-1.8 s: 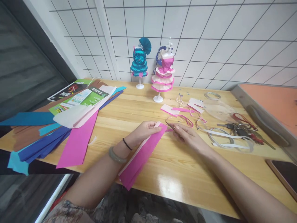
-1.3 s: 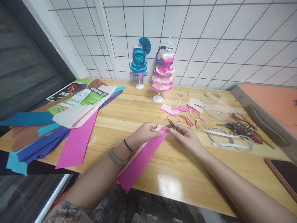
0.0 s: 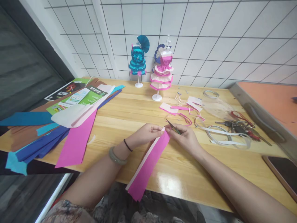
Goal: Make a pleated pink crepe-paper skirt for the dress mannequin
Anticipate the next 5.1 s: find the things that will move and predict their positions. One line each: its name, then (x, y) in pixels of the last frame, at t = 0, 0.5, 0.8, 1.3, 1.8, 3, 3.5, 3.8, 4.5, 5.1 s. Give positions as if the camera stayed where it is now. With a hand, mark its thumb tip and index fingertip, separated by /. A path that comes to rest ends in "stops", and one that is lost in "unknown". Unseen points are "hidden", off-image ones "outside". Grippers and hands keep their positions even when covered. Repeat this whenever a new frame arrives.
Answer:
pink crepe-paper strip with white edge: (149, 162) (150, 164) (154, 150) (170, 130) (170, 127) (158, 133) (153, 134) (153, 138) stops
black and yellow thread snips: (175, 128) (175, 128) (182, 120) (201, 113) (206, 113) (178, 125) (177, 128) (176, 129) stops
left hand: (167, 133)/(168, 136) (167, 133)/(167, 138) (167, 137)/(168, 138) (163, 137)/(165, 136) (157, 134)/(158, 131) (165, 125)/(160, 127) (163, 124)/(158, 128) (166, 126)/(161, 129) (169, 128)/(163, 132) (168, 128)/(162, 132)
right hand: (167, 130)/(164, 130) (165, 131)/(164, 132) (172, 124)/(173, 126) (191, 113)/(191, 116) (196, 112)/(194, 114) (181, 123)/(172, 128) (177, 127)/(175, 137) (177, 128)/(177, 138) stops

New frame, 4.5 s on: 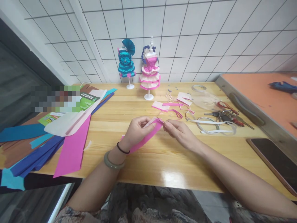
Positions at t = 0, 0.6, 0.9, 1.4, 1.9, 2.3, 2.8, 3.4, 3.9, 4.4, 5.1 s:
pink crepe-paper strip with white edge: (146, 137) (146, 137) (145, 138) (144, 139) (145, 141) (146, 143) (146, 142) (148, 143) (165, 133) (168, 128) (168, 128)
black and yellow thread snips: (164, 124) (164, 123) (165, 123) (164, 125) (165, 127) (163, 125) (165, 124) (175, 117) (194, 103) stops
left hand: (159, 125)/(154, 129) (158, 125)/(154, 129) (157, 125)/(153, 129) (155, 125)/(152, 128) (158, 130)/(156, 131) (160, 131)/(155, 133) (160, 131)/(156, 133) (163, 133)/(162, 136) (165, 138)/(165, 143) (161, 129)/(164, 135) (164, 135)/(162, 138)
right hand: (164, 123)/(169, 133) (165, 123)/(169, 134) (165, 122)/(170, 133) (166, 123)/(168, 135) (165, 125)/(169, 136) (163, 126)/(167, 135) (164, 123)/(169, 133) (164, 125)/(164, 115) (183, 108)/(184, 100) (186, 105)/(187, 99) (185, 105)/(185, 100)

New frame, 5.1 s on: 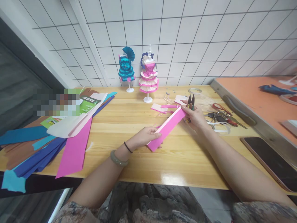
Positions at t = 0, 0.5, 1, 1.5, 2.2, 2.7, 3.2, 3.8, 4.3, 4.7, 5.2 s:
pink crepe-paper strip with white edge: (167, 128) (168, 133) (139, 115) (141, 116) (137, 119) (134, 117) (125, 125) (118, 136) (125, 136) (127, 133) (116, 136)
black and yellow thread snips: (191, 104) (189, 104) (178, 111) (165, 122) (163, 128) (183, 134) (185, 132) stops
left hand: (163, 134)/(161, 138) (165, 141)/(163, 147) (136, 110)/(138, 109) (146, 116)/(148, 118) (137, 113)/(136, 111) (133, 112)/(133, 110) (125, 114)/(127, 114) (110, 134)/(109, 128) (124, 144)/(124, 141) (124, 139)/(124, 140) (110, 137)/(113, 138)
right hand: (182, 107)/(182, 102) (179, 108)/(180, 103) (170, 113)/(170, 111) (156, 128)/(160, 126) (158, 135)/(160, 132) (181, 139)/(181, 132) (148, 141)/(147, 132) (157, 144)/(154, 141) (156, 143)/(152, 143) (157, 136)/(151, 135) (154, 137)/(150, 137)

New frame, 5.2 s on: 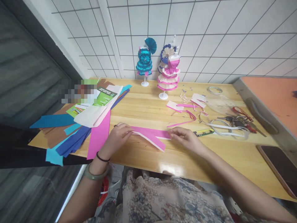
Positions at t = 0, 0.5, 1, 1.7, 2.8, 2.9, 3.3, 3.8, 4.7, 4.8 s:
pink crepe-paper strip with white edge: (147, 136) (114, 130) (124, 131) (136, 133) (141, 133) stops
pink crepe-paper strip with white edge: (153, 133) (145, 131) (154, 114) (147, 121) (133, 133) (132, 134) (136, 128) (138, 127) (141, 126) (142, 126)
left hand: (132, 131)/(134, 132) (95, 134)/(96, 132) (113, 130)/(115, 129) (126, 134)/(132, 131) (127, 135)/(130, 135) (125, 133)/(129, 133) (123, 122)/(119, 121) (122, 120)/(122, 113) (124, 124)/(125, 117) (127, 125)/(127, 117)
right hand: (171, 136)/(167, 135) (167, 136)/(162, 134) (171, 113)/(168, 112) (162, 134)/(157, 132) (150, 138)/(146, 134) (151, 133)/(152, 138) (152, 130)/(157, 136) (152, 131)/(155, 135) (158, 137)/(158, 138) (161, 136)/(160, 135)

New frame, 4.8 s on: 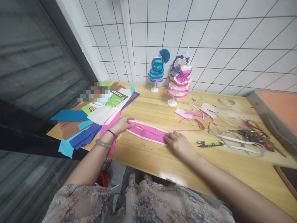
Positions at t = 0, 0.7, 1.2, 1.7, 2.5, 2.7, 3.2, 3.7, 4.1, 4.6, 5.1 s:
left hand: (135, 126)/(135, 119) (135, 126)/(135, 119) (158, 147)/(157, 131) (158, 149)/(157, 133) (158, 149)/(157, 133) (154, 145)/(150, 131) (148, 143)/(146, 129) (148, 143)/(144, 129) (147, 142)/(144, 128) (146, 140)/(143, 127) (145, 139)/(143, 127)
right hand: (168, 141)/(167, 141) (172, 142)/(169, 141) (176, 146)/(173, 143) (166, 129)/(166, 131) (163, 128)/(165, 130) (164, 127)/(165, 130) (165, 127)/(165, 125) (166, 139)/(164, 135) (177, 140)/(172, 135) (204, 139)/(200, 136) (192, 143)/(188, 141)

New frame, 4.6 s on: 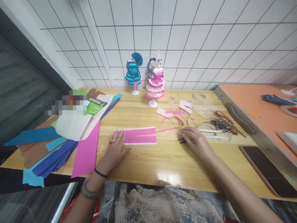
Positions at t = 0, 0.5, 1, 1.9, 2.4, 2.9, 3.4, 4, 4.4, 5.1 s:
tape roll with loose white strip: (211, 132) (211, 132) (211, 132) (208, 129) (212, 131) (211, 134) (199, 133) (194, 129) (194, 130) (193, 132)
left hand: (130, 148)/(126, 135) (129, 148)/(125, 134) (119, 143)/(121, 140) (114, 140)/(112, 136) (156, 149)/(156, 148) (188, 151)/(187, 149) (187, 150)/(185, 150) (185, 148)/(183, 148) (185, 148)/(184, 148) (181, 138)/(180, 139)
right hand: (184, 136)/(180, 134) (173, 142)/(170, 141) (176, 137)/(180, 144) (201, 131)/(200, 132) (193, 150)/(191, 152) (197, 146)/(193, 152) (186, 128)/(190, 134) (186, 125)/(187, 128) (186, 131)/(189, 136) (190, 131)/(189, 134)

